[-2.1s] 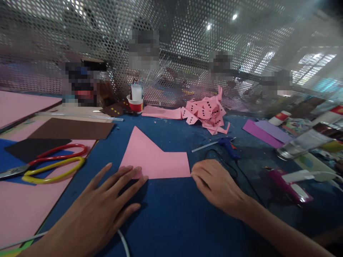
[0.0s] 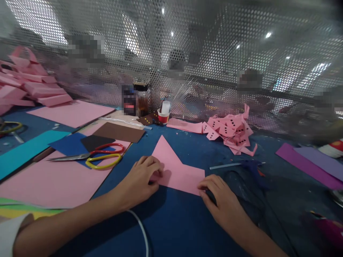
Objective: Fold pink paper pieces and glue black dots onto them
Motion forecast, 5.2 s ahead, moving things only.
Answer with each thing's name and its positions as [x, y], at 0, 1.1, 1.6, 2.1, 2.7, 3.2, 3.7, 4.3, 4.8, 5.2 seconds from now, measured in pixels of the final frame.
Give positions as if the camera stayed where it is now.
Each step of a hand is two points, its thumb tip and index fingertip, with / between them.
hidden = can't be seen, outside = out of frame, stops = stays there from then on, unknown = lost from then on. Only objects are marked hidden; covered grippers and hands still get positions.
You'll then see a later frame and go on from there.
left hand: [153, 180]/[162, 176] [138, 176]/[153, 171] [146, 175]/[155, 174] [166, 177]/[169, 177] [169, 181]/[173, 173] [171, 182]/[172, 174] [171, 183]/[171, 174] [171, 182]/[170, 176] [166, 182]/[170, 177] [159, 179]/[165, 173]
right hand: [204, 190]/[200, 191] [204, 191]/[200, 191] [204, 191]/[199, 191] [184, 186]/[183, 187] [185, 188]/[182, 185] [202, 194]/[196, 188] [213, 196]/[204, 190] [202, 191]/[202, 191] stops

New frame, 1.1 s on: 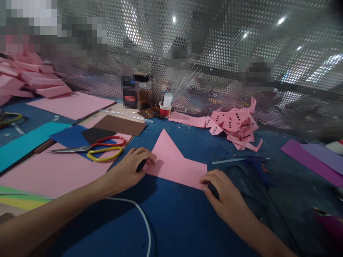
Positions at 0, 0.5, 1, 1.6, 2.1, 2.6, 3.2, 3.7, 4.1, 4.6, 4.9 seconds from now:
left hand: [139, 170]/[155, 164] [147, 168]/[157, 168] [168, 172]/[171, 171] [171, 175]/[175, 167] [173, 177]/[174, 168] [172, 177]/[173, 168] [173, 176]/[172, 170] [168, 176]/[172, 171] [161, 173]/[167, 168] [165, 174]/[168, 165] [161, 174]/[166, 167]
right hand: [206, 185]/[202, 185] [206, 185]/[201, 185] [186, 180]/[185, 181] [187, 182]/[184, 179] [204, 188]/[198, 183] [215, 191]/[206, 185] [204, 186]/[204, 186] stops

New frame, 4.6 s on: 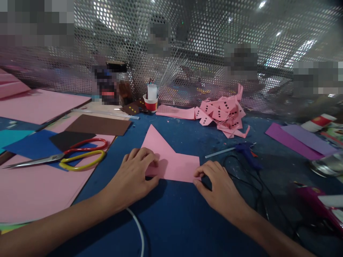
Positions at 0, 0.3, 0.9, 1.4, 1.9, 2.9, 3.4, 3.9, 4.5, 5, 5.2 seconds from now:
pink paper sheet with a folded edge: [166, 159] [166, 159] [165, 160] [165, 160] [165, 160] [165, 160] [167, 161] [171, 160] [177, 158] [181, 165] [183, 184]
left hand: [156, 173]/[158, 163] [151, 174]/[157, 166] [142, 173]/[153, 165] [131, 172]/[145, 163] [126, 171]/[144, 163] [140, 170]/[147, 157] [144, 167]/[148, 156] [136, 158]/[140, 142] [132, 158]/[137, 140] [121, 145]/[131, 133] [120, 133]/[128, 123]
right hand: [198, 180]/[197, 179] [199, 180]/[197, 179] [198, 180]/[197, 179] [198, 179]/[197, 179] [198, 179]/[197, 178] [191, 177]/[189, 158] [190, 176]/[187, 158] [200, 170]/[199, 147] [202, 170]/[206, 142] [218, 175]/[218, 170] [234, 193]/[239, 199]

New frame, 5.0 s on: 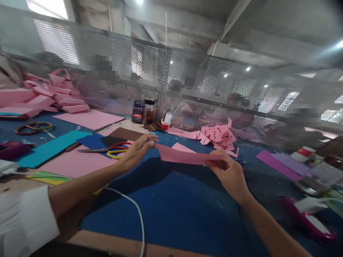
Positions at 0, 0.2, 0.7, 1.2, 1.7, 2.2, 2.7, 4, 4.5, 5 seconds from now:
pink paper sheet with a folded edge: [186, 155] [188, 157] [186, 178] [188, 173] [178, 178] [161, 211] [160, 215] [163, 207] [163, 206] [163, 204]
left hand: [154, 140]/[158, 136] [156, 133]/[158, 131] [198, 149]/[202, 152] [209, 158]/[210, 159] [196, 151]/[193, 151] [176, 172]/[176, 166] [175, 183]/[182, 184] [170, 182]/[183, 178] [174, 187]/[183, 181] [171, 186]/[183, 180]
right hand: [208, 161]/[208, 159] [214, 162]/[215, 163] [235, 170]/[229, 169] [230, 164]/[231, 163] [235, 145]/[215, 142] [199, 165]/[195, 162] [194, 171]/[190, 171] [197, 168]/[194, 166] [197, 172]/[193, 168] [196, 168]/[194, 165]

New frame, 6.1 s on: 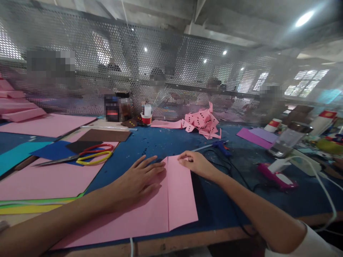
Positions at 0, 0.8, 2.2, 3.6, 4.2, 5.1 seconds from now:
pink paper sheet with a folded edge: [153, 196] [155, 190] [157, 181] [160, 178] [160, 175] [158, 175]
left hand: [159, 185]/[169, 172] [159, 189]/[169, 173] [158, 187]/[169, 170] [157, 192]/[170, 173] [156, 188]/[170, 169] [156, 192]/[168, 171]

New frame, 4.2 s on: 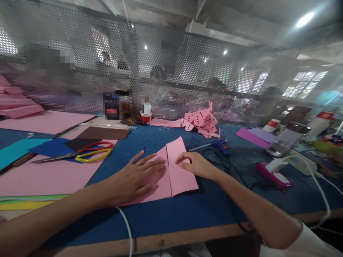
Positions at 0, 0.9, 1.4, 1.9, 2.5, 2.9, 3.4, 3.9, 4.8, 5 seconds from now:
pink paper sheet with a folded edge: [159, 173] [158, 173] [157, 171] [158, 171] [158, 170] [159, 169] [159, 167] [160, 166] [160, 164] [159, 164]
left hand: [155, 186]/[169, 167] [155, 189]/[167, 169] [155, 187]/[167, 170] [154, 188]/[166, 171] [154, 195]/[167, 174] [155, 194]/[168, 175] [154, 187]/[169, 171] [155, 190]/[170, 179] stops
right hand: [181, 164]/[176, 164] [181, 166]/[176, 166] [178, 166]/[174, 167] [181, 167]/[176, 168] [179, 165]/[175, 164] [181, 170]/[175, 171] [179, 167]/[175, 167] [182, 174]/[174, 175] stops

